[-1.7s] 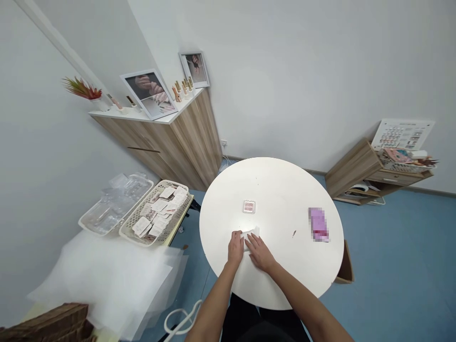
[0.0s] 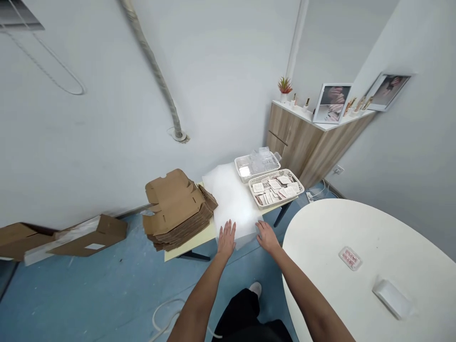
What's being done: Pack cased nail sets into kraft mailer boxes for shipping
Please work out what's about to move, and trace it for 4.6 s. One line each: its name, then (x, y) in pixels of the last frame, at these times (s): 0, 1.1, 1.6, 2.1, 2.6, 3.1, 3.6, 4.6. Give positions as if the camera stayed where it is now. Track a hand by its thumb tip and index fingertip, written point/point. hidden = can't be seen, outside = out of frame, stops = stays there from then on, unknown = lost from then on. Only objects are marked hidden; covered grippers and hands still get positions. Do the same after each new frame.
white foam wrapping sheet: (232, 199) (262, 218) (307, 264) (317, 285) (317, 275) (335, 273) (329, 262) (319, 263)
left hand: (234, 240)/(236, 223) (311, 250)/(317, 250) (375, 330)/(372, 331) (315, 288)/(314, 271) (315, 267)/(320, 260) (332, 248)/(330, 251) (340, 280)/(344, 263) (323, 282)/(322, 255)
right hand: (259, 234)/(254, 224) (334, 254)/(323, 239) outside/(394, 341) outside (345, 338)/(349, 318) outside (340, 329)/(334, 321) (348, 257)/(355, 244)

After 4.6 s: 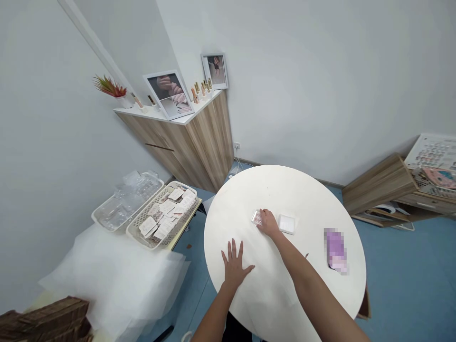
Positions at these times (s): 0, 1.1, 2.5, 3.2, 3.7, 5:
clear case of pink nails: (258, 218) (253, 264) (252, 270) (254, 267) (256, 274) (257, 272)
white foam wrapping sheet: (246, 249) (249, 245) (251, 249) (254, 248) (255, 254) (259, 251)
left hand: (253, 264)/(242, 242) (244, 279)/(246, 260) (241, 272)/(247, 261) (246, 277)/(254, 262) (252, 277)/(254, 272) (252, 280)/(255, 268)
right hand: (259, 225)/(259, 210) (258, 273)/(251, 256) (268, 265)/(263, 263) (262, 274)/(254, 266) (263, 276)/(260, 273) (267, 281)/(260, 271)

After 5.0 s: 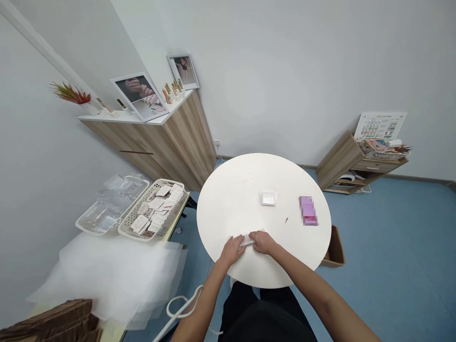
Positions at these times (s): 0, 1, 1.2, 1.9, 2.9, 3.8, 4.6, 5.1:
white foam wrapping sheet: (247, 223) (243, 220) (243, 220) (247, 225) (242, 226) (238, 233) (244, 228) (243, 225)
left hand: (244, 246)/(245, 238) (240, 245)/(245, 230) (241, 244)/(246, 230) (241, 234)/(244, 231) (247, 249)/(249, 237) (231, 250)/(229, 251) (245, 258)/(250, 242) (243, 254)/(249, 238)
right hand: (256, 244)/(250, 239) (249, 243)/(244, 230) (253, 242)/(246, 231) (254, 231)/(252, 231) (257, 240)/(254, 238) (250, 264)/(244, 245) (257, 256)/(247, 242) (252, 248)/(244, 241)

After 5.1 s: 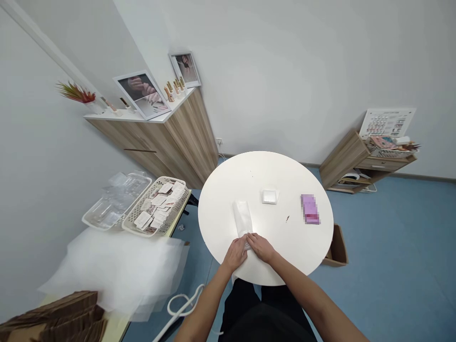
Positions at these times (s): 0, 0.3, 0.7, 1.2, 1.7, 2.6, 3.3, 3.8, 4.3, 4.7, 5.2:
white foam wrapping sheet: (243, 222) (243, 224) (242, 218) (243, 216) (242, 217) (244, 208) (249, 196) stops
left hand: (243, 251)/(249, 235) (241, 233)/(245, 229) (242, 227)/(245, 225) (243, 230)/(242, 215) (243, 228)/(244, 218) (250, 223)/(249, 210) (252, 207)/(253, 197) (195, 250)/(198, 245) outside outside outside
right hand: (252, 245)/(244, 238) (254, 244)/(248, 242) (250, 233)/(248, 232) (247, 220)/(245, 216) (249, 229)/(243, 221) (254, 213)/(250, 207) (267, 209)/(266, 198) (227, 226)/(222, 221) (139, 311)/(132, 311) outside outside

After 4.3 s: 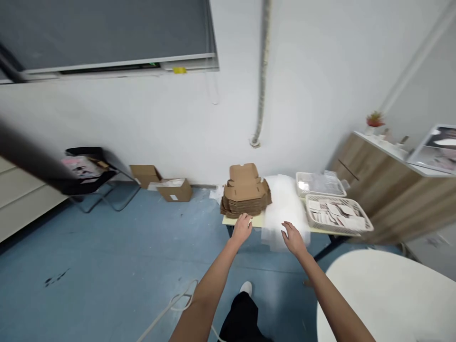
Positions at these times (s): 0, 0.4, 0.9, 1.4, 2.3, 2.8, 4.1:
kraft mailer box: (244, 182) (243, 185) (242, 183) (246, 173) outside (400, 341) (392, 332)
left hand: (250, 222)/(254, 219) (241, 206)/(240, 202) (238, 200)/(238, 196) (243, 183)/(246, 184) (358, 339)/outside (351, 322)/(365, 334) outside
right hand: (284, 230)/(280, 224) (248, 202)/(245, 197) (249, 197)/(248, 195) (262, 183)/(259, 184) outside unknown

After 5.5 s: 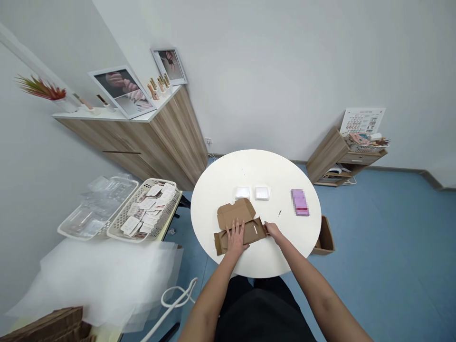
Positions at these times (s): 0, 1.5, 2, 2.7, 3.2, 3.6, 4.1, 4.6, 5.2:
left hand: (247, 244)/(245, 220) (246, 246)/(243, 220) (237, 250)/(235, 224) (224, 245)/(225, 235) (230, 237)/(227, 232) (231, 236)/(230, 236) (227, 237)/(228, 232) (238, 243)/(231, 220) (240, 244)/(229, 220)
right hand: (265, 222)/(262, 229) (247, 241)/(247, 220) (247, 248)/(240, 223) (246, 249)/(241, 223) (246, 247)/(241, 223) (245, 248)/(241, 223) (245, 248)/(240, 222) (237, 217)/(237, 209) (238, 192)/(245, 188)

